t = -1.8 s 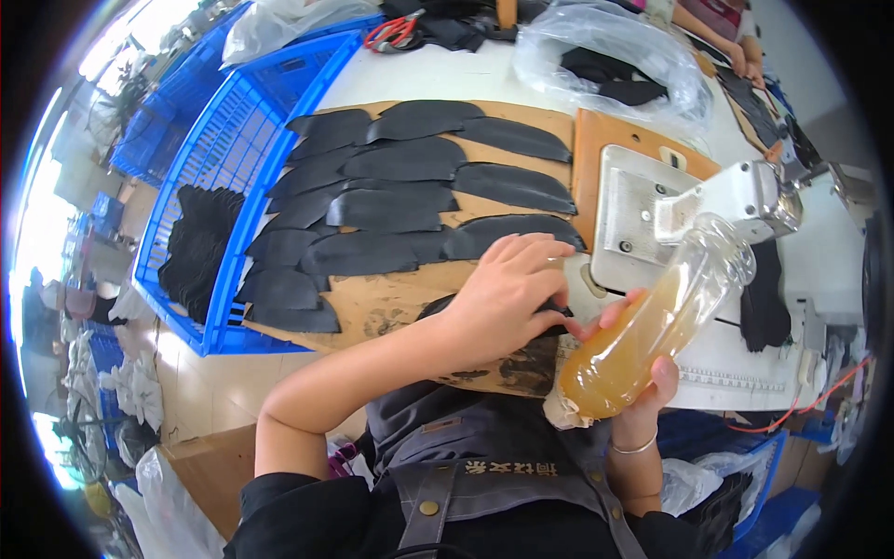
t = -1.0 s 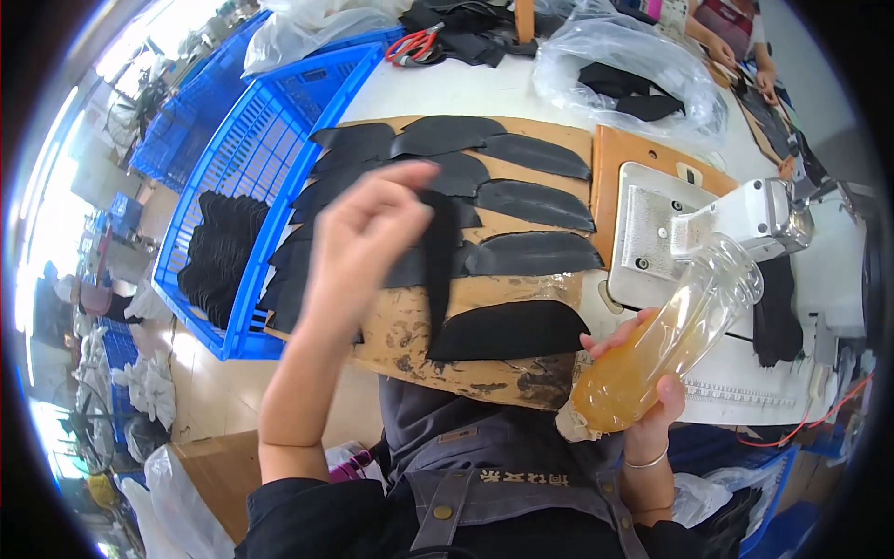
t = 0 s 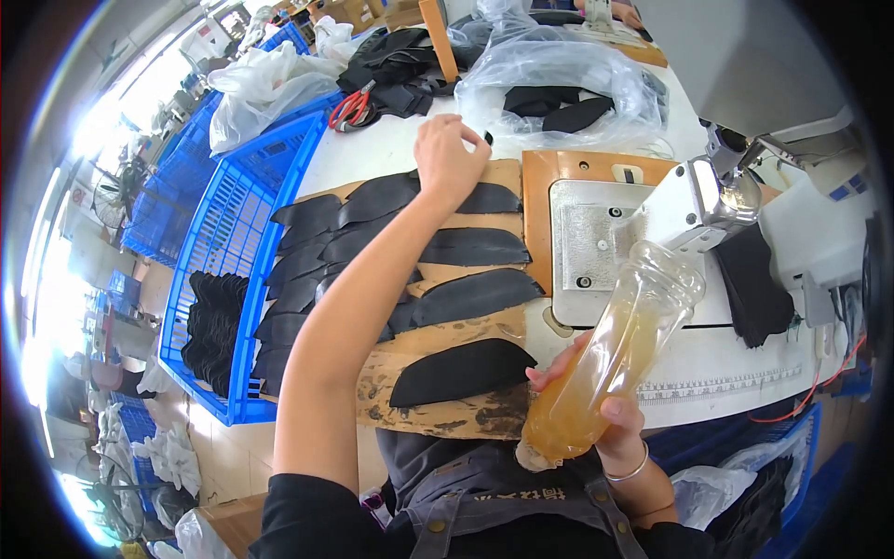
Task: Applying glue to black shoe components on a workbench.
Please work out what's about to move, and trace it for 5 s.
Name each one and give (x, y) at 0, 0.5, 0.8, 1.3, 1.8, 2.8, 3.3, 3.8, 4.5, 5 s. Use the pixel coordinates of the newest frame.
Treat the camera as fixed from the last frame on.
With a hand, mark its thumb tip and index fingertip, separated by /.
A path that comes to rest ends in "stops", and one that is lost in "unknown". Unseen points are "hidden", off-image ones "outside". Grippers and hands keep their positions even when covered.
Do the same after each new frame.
clear plastic bottle of amber glue: (612, 356) (613, 355) (612, 354) (610, 355) (621, 362) (433, 380) (639, 298) (429, 405) (692, 326) (685, 326)
black curved shoe piece: (482, 145) (496, 170) (495, 164) (486, 167) (469, 167) stops
black curved shoe piece: (462, 372) (462, 372) (462, 372) (462, 372) (462, 372) (462, 372) (462, 372) (462, 372) (462, 372) (502, 359)
left hand: (479, 142)/(473, 143) (509, 181)/(495, 175) (512, 175)/(492, 165) (505, 177)/(491, 170) (432, 328)/(429, 311) (402, 413)/(402, 404) (404, 410)/(406, 401) (399, 418)/(401, 408) (504, 382)/(504, 339) (515, 375)/(507, 341)
right hand: (607, 405)/(574, 337) (605, 403)/(572, 339) (606, 397)/(575, 334) (610, 394)/(577, 335) (618, 403)/(592, 332) (394, 407)/(371, 337) (568, 326)/(614, 270) (393, 429)/(407, 340) (699, 337)/(683, 290) (689, 343)/(673, 289)

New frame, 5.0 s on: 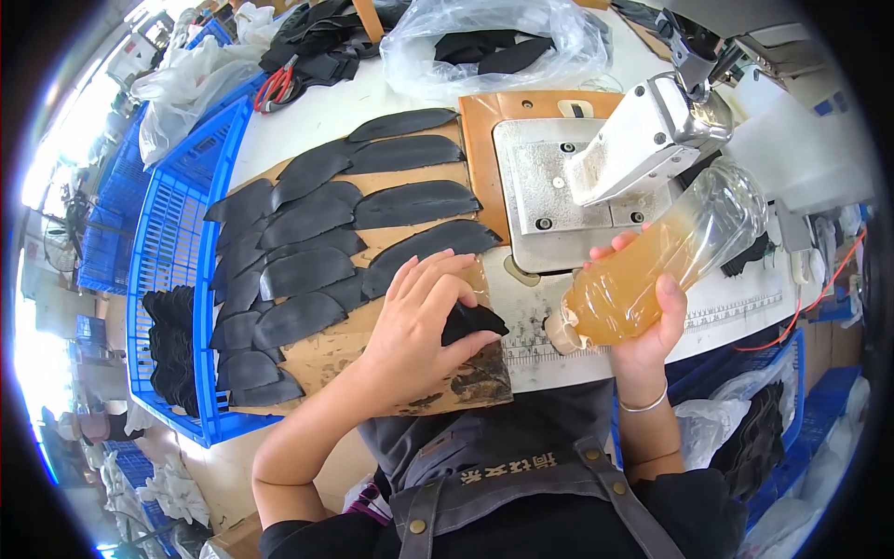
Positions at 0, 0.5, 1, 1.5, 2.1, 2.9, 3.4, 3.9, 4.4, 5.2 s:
clear plastic bottle of amber glue: (662, 260) (656, 257) (655, 260) (654, 260) (659, 264) (370, 371) (610, 245) (403, 416) (676, 271) (668, 269)
black curved shoe piece: (467, 321) (437, 312) (242, 207) (434, 157) (405, 185) stops
left hand: (484, 337)/(469, 300) (456, 316)/(445, 298) (219, 188)/(216, 207) (444, 166)/(431, 165) (356, 285)/(341, 252) (379, 404)/(369, 390) (371, 394)/(367, 385) (363, 398)/(359, 390) (428, 380)/(407, 345) (443, 338)/(435, 312)
right hand: (669, 277)/(643, 222) (666, 271)/(635, 224) (670, 275)/(636, 228) (669, 273)/(635, 226) (666, 291)/(640, 227) (337, 426)/(309, 343) (526, 304)/(558, 224) (380, 423)/(371, 321) (662, 284)/(671, 224) (648, 297)/(657, 227)

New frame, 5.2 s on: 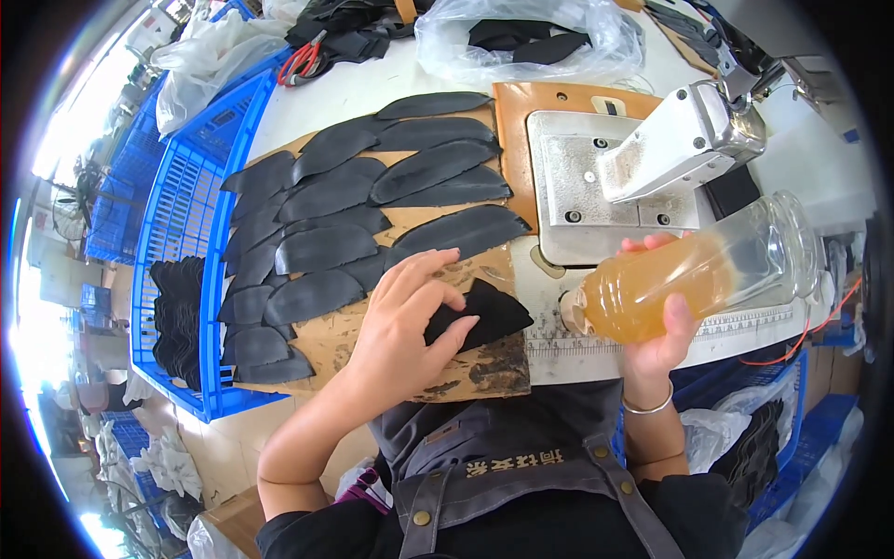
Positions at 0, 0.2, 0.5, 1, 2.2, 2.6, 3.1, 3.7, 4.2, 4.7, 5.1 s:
clear plastic bottle of amber glue: (694, 273) (688, 287) (690, 287) (695, 288) (478, 278) (454, 278) (522, 327) (707, 262) (697, 264) stops
black curved shoe piece: (454, 310) (426, 311) (281, 301) (461, 195) (446, 212) stops
black curved shoe piece: hidden (449, 326) (449, 326) (449, 326) (449, 326) (449, 326) (449, 326) (449, 326) (449, 326) (481, 311) (346, 296)
left hand: (464, 323)/(458, 296) (445, 321)/(431, 307) (254, 297)/(251, 309) (460, 219)/(450, 213) (385, 384)/(375, 373) (382, 382)/(379, 372) (381, 381)/(375, 374) (384, 378)/(365, 376) (501, 345)/(502, 280) (487, 333)/(491, 291) (310, 291)/(300, 305)
right hand: (674, 298)/(685, 230) (685, 330)/(676, 228) unknown

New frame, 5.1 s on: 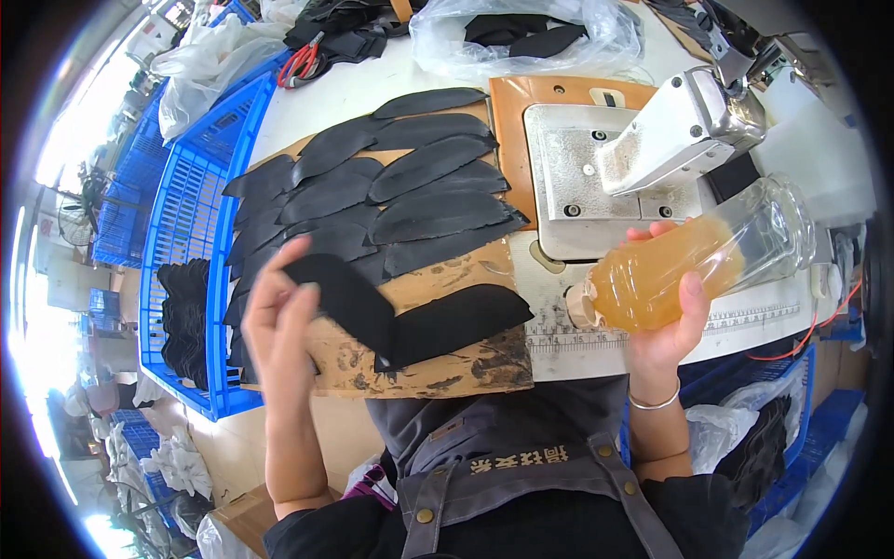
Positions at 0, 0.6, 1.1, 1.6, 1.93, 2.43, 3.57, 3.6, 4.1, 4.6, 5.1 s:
clear plastic bottle of amber glue: (695, 257) (694, 256) (692, 258) (550, 262) (454, 276) (507, 274) (710, 279) (707, 279) (689, 265) stops
black curved shoe piece: (346, 296) (454, 245) (444, 243) stops
black curved shoe piece: (458, 321) (458, 321) (458, 321) (458, 321) (458, 321) (458, 321) (458, 321) (458, 321) (490, 315) (447, 310) (181, 268)
left hand: (308, 292)/(299, 306) (464, 260)/(455, 254) (427, 280)/(399, 255) (395, 372)/(385, 364) (389, 382)/(378, 373) (391, 380)/(382, 371) (404, 373)/(385, 358) (415, 370)/(392, 348) (498, 339)/(495, 289) (459, 306)/(450, 294) (150, 267)/(156, 258)

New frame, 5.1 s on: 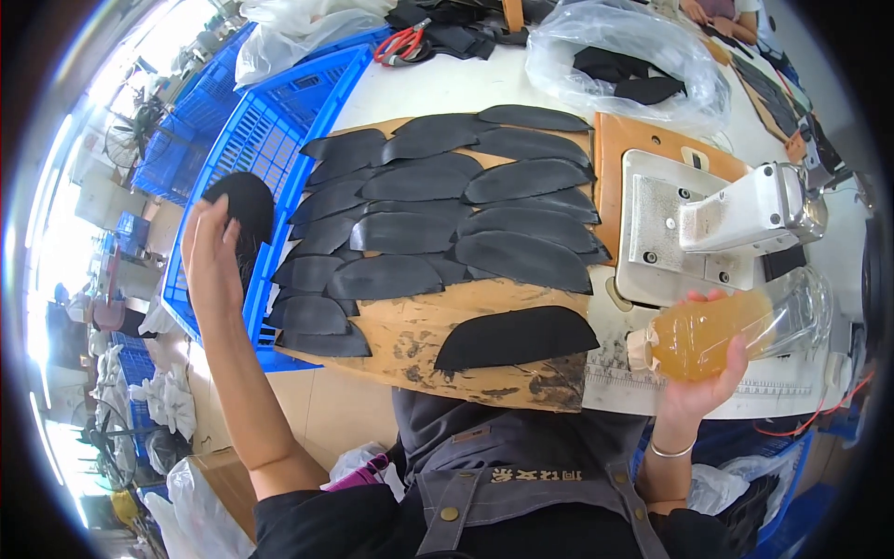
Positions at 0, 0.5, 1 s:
black curved shoe piece: (244, 212) (288, 126) (368, 145)
left hand: (218, 202)/(225, 194) (263, 104)/(259, 111) (377, 126)/(362, 139)

